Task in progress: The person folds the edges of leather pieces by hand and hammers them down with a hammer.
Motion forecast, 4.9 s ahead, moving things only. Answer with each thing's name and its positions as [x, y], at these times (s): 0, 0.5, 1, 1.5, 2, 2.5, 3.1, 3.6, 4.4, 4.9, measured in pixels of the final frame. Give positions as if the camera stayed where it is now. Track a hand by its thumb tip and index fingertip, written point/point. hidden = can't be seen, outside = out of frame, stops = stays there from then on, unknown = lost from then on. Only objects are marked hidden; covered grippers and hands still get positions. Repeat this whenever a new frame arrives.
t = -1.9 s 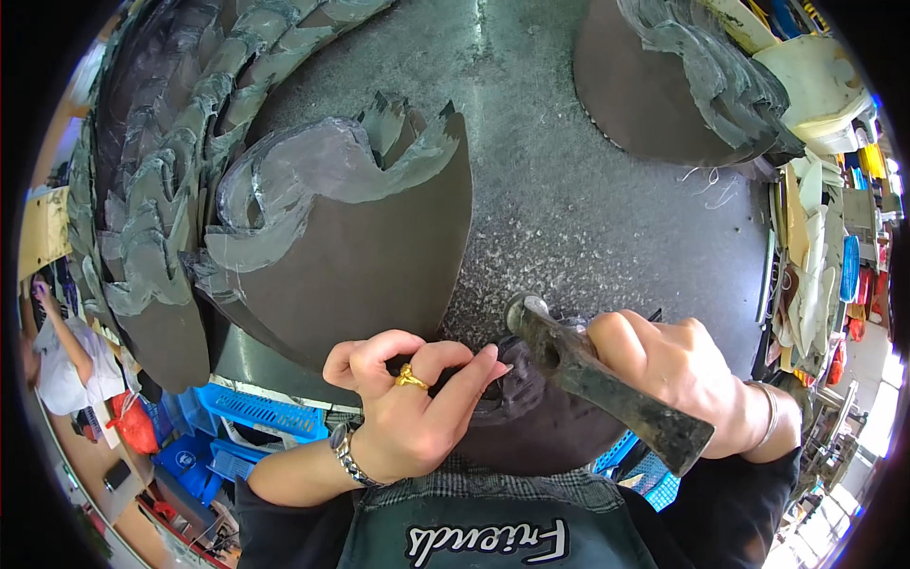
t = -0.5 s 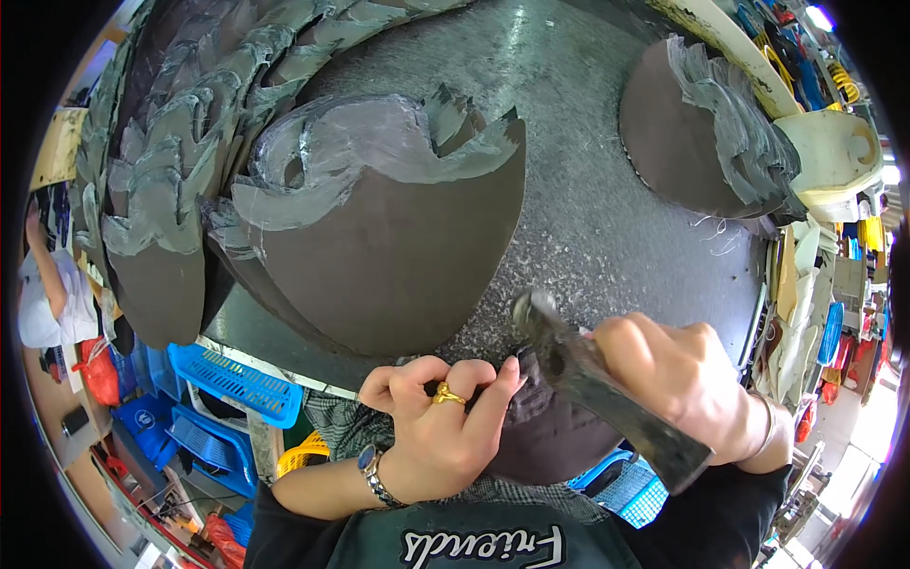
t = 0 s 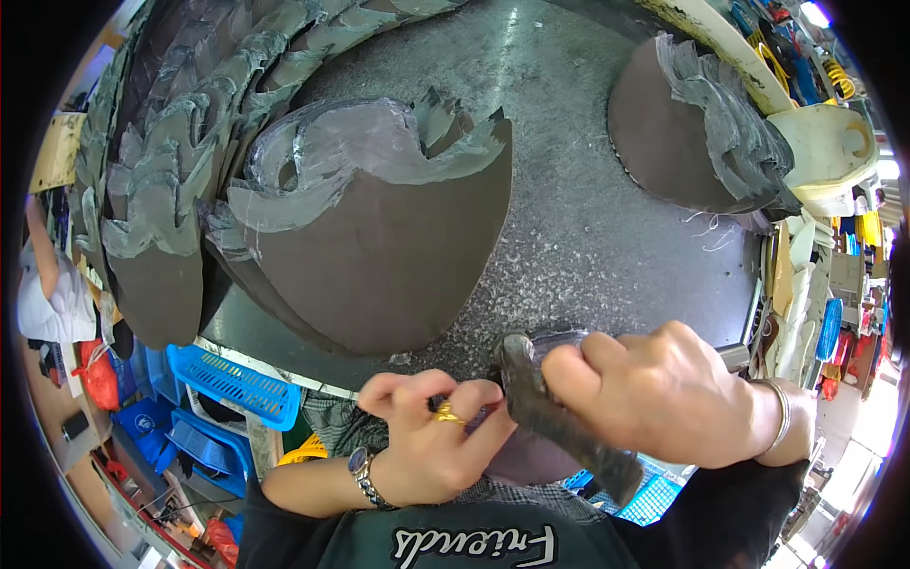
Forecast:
metal hammer: [566, 420] [664, 405] [789, 240] [768, 193] [761, 178] [643, 426] [616, 445] [605, 454] stops
dark brown leather piece: [529, 444] [564, 413] [413, 182] stops
dark brown leather piece: [674, 131] [674, 131] [674, 131] [719, 192] [629, 340] [535, 411] [544, 422] [534, 421] stops
left hand: [493, 413]/[493, 407] [529, 403]/[525, 386] [538, 194]/[603, 120] [664, 219]/[667, 183] [699, 294]/[708, 279] [526, 369]/[525, 356] [529, 383]/[535, 363] [503, 369]/[513, 365] [500, 372]/[515, 367] [516, 377]/[516, 368]
right hand: [576, 381]/[585, 367] [648, 408]/[658, 403] [765, 242]/[771, 227] [748, 197]/[757, 186] [743, 188]/[752, 174] [647, 411]/[654, 397] [602, 450]/[617, 428] [596, 453]/[602, 428] [591, 453]/[605, 436] [592, 451]/[605, 436]

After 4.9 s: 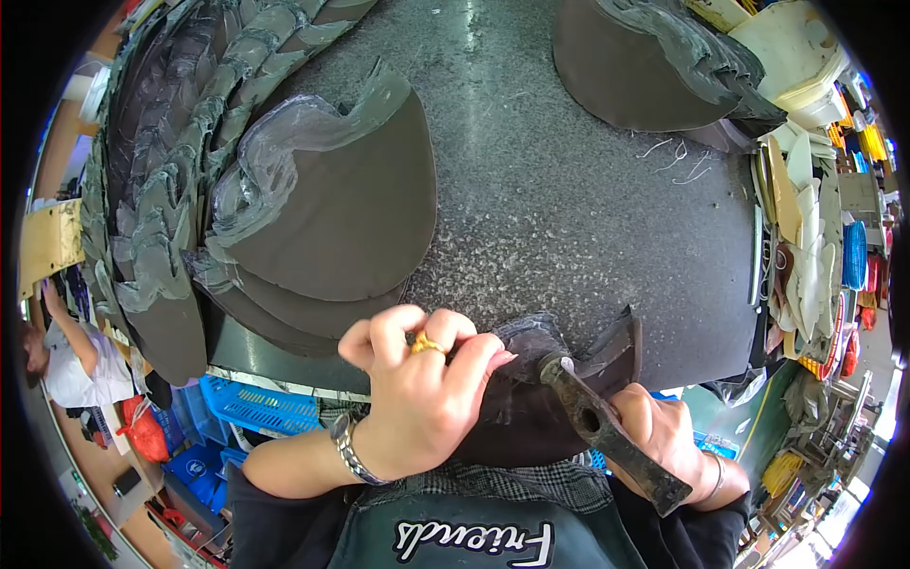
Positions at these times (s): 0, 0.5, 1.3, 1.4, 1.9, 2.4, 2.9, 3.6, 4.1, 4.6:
metal hammer: [609, 434] [606, 438] [592, 434] [591, 433] [583, 437] [577, 439] [579, 435] [601, 415] [630, 378] [616, 383]
dark brown leather piece: [523, 405] [525, 408] [519, 407] [517, 406] [508, 408] [498, 404] [490, 409] [496, 406] [504, 394] [502, 395]
left hand: [497, 359]/[490, 349] [496, 373]/[481, 369] [481, 384]/[460, 367] [484, 379]/[467, 365] [488, 371]/[465, 369] [456, 367]/[438, 340] [426, 334]/[393, 278] [494, 347]/[511, 311] [477, 348]/[497, 336] [476, 358]/[496, 331]
right hand: [599, 428]/[607, 410] [593, 428]/[607, 417] [586, 432]/[592, 415] [586, 432]/[592, 414] [573, 423]/[598, 423] [576, 427]/[588, 415] [575, 434]/[586, 419] [589, 419]/[599, 391] [609, 386]/[612, 366] [594, 388]/[583, 354]

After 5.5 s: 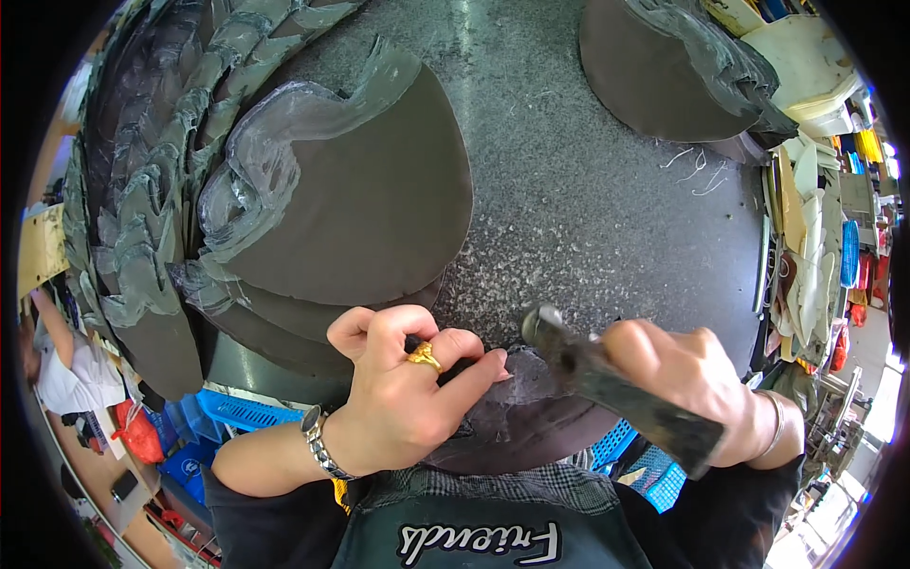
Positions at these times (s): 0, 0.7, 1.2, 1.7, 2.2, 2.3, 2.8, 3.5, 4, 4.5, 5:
metal hammer: [619, 387] [600, 390] [609, 387] [589, 391] [630, 372] [639, 367] [644, 337] [649, 357] [623, 361] [634, 353] [640, 359]
dark brown leather piece: [515, 413] [514, 418] [514, 419] [516, 420] [538, 405] [541, 397] [545, 399] [563, 397] [558, 404] [563, 402] [569, 398]
left hand: [480, 375]/[496, 361] [471, 385]/[474, 353] [469, 388]/[485, 371] [457, 398]/[472, 382] [492, 353]/[503, 333] [487, 365]/[492, 335] [474, 372]/[488, 355] [517, 353]/[523, 330] [499, 362]/[507, 336] [516, 355]/[511, 327] [519, 356]/[521, 341]
right hand: [594, 386]/[612, 366] [584, 397]/[588, 365] [586, 387]/[582, 358] [563, 394]/[592, 377] [619, 386]/[608, 359] [619, 387]/[601, 356] [628, 359]/[628, 331] [636, 371]/[616, 312] [604, 385]/[596, 315] [613, 377]/[597, 320] [633, 368]/[622, 337]

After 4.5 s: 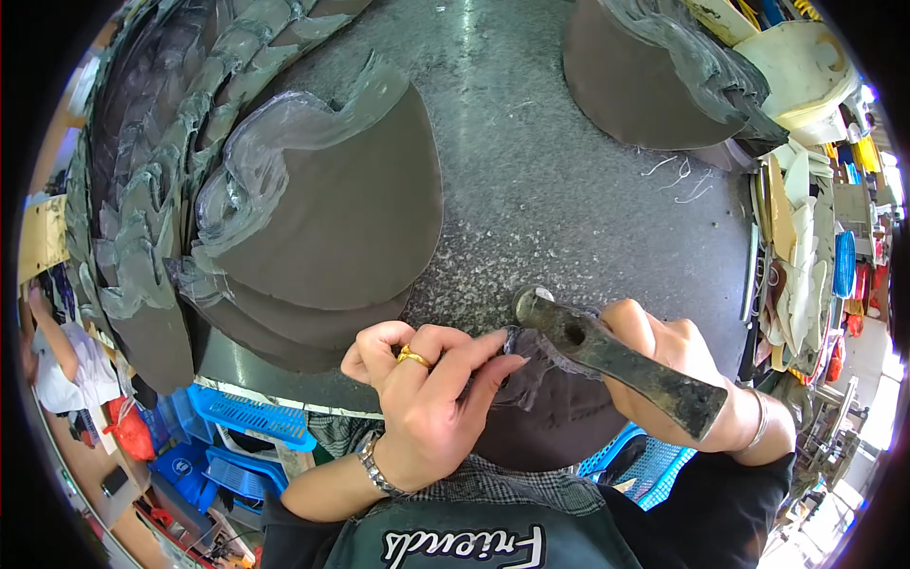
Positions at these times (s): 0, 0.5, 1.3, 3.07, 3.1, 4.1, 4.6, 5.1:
metal hammer: [616, 358] [622, 365] [594, 382] [732, 108] [727, 100] [716, 34] [755, 50] [788, 374]
dark brown leather piece: [543, 405] [551, 402] [557, 417] [298, 201] stops
dark brown leather piece: [643, 83] [643, 83] [643, 83] [666, 121] [660, 128] [617, 158] [691, 398] [535, 442]
left hand: [498, 359]/[492, 330] [501, 360]/[502, 345] [505, 408]/[517, 394] [600, 138]/[619, 115] [595, 178]/[625, 148] [630, 87]/[648, 89] [618, 441]/[678, 427] [551, 348]/[551, 346]
right hand: [595, 382]/[578, 325] [616, 374]/[603, 342] [589, 365]/[597, 340] [726, 130]/[727, 113] [724, 127]/[725, 108] [653, 69]/[707, 47] [696, 68]/[735, 61] [733, 408]/[770, 364]

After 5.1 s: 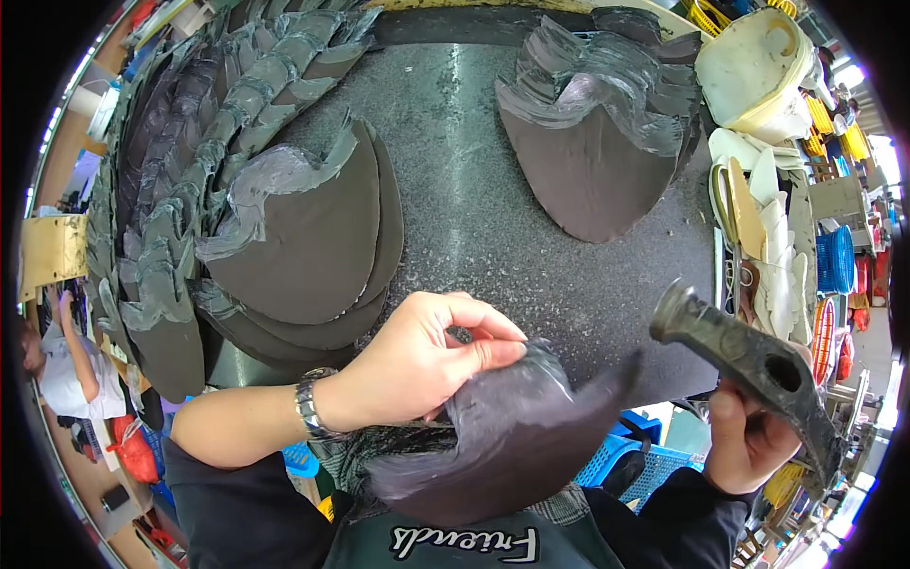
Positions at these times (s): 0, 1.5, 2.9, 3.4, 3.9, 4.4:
metal hammer: [756, 367] [617, 406] [587, 396] [581, 387] [563, 389] [548, 409]
dark brown leather piece: [500, 441] [491, 418] [494, 420] [494, 419] [489, 419] [479, 427]
left hand: [518, 358]/[520, 358] [479, 356]/[497, 348] [473, 373]/[491, 355] [467, 378]/[482, 355] [448, 380]/[468, 362] [434, 391]/[450, 370]
right hand: [697, 406]/[736, 360] [600, 420]/[585, 382] [586, 410]/[551, 351] [576, 398]/[549, 347] [552, 388]/[550, 356] [533, 392]/[547, 371]

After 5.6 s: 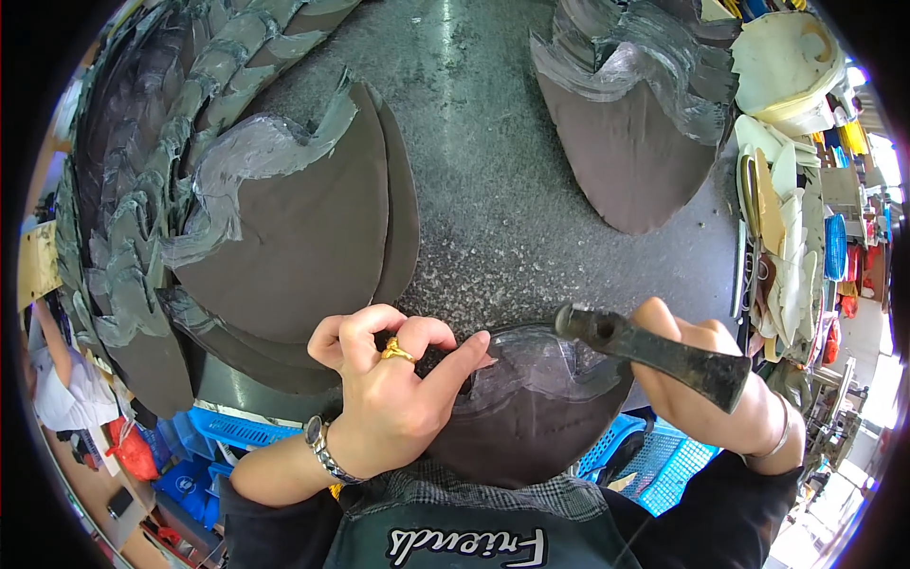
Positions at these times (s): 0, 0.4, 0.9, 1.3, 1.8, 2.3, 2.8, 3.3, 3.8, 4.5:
metal hammer: [650, 350] [606, 383] [595, 378] [588, 367] [600, 355] [561, 399] [644, 389] [777, 178] [712, 67] [690, 77]
dark brown leather piece: [529, 410] [520, 418] [514, 415] [516, 418] [523, 413] [518, 438] [544, 416] [336, 267] stops
dark brown leather piece: [630, 142] [630, 142] [630, 142] [630, 142] [630, 142] [630, 142] [630, 142] [630, 142] [628, 120] [591, 149]
left hand: [467, 365]/[479, 341] [470, 366]/[471, 343] [467, 368]/[481, 348] [468, 373]/[458, 344] [478, 375]/[479, 355] [475, 400]/[481, 382] [510, 383]/[499, 382] [377, 134]/[402, 46] [612, 171]/[649, 123] [615, 74]/[629, 62]
right hand: [628, 379]/[608, 338] [591, 397]/[564, 335] [568, 377]/[581, 354] [575, 381]/[558, 339] [578, 380]/[570, 341] [553, 376]/[575, 364] [633, 398]/[638, 377] [750, 184]/[756, 161] [698, 88]/[710, 75] [689, 101]/[692, 82]

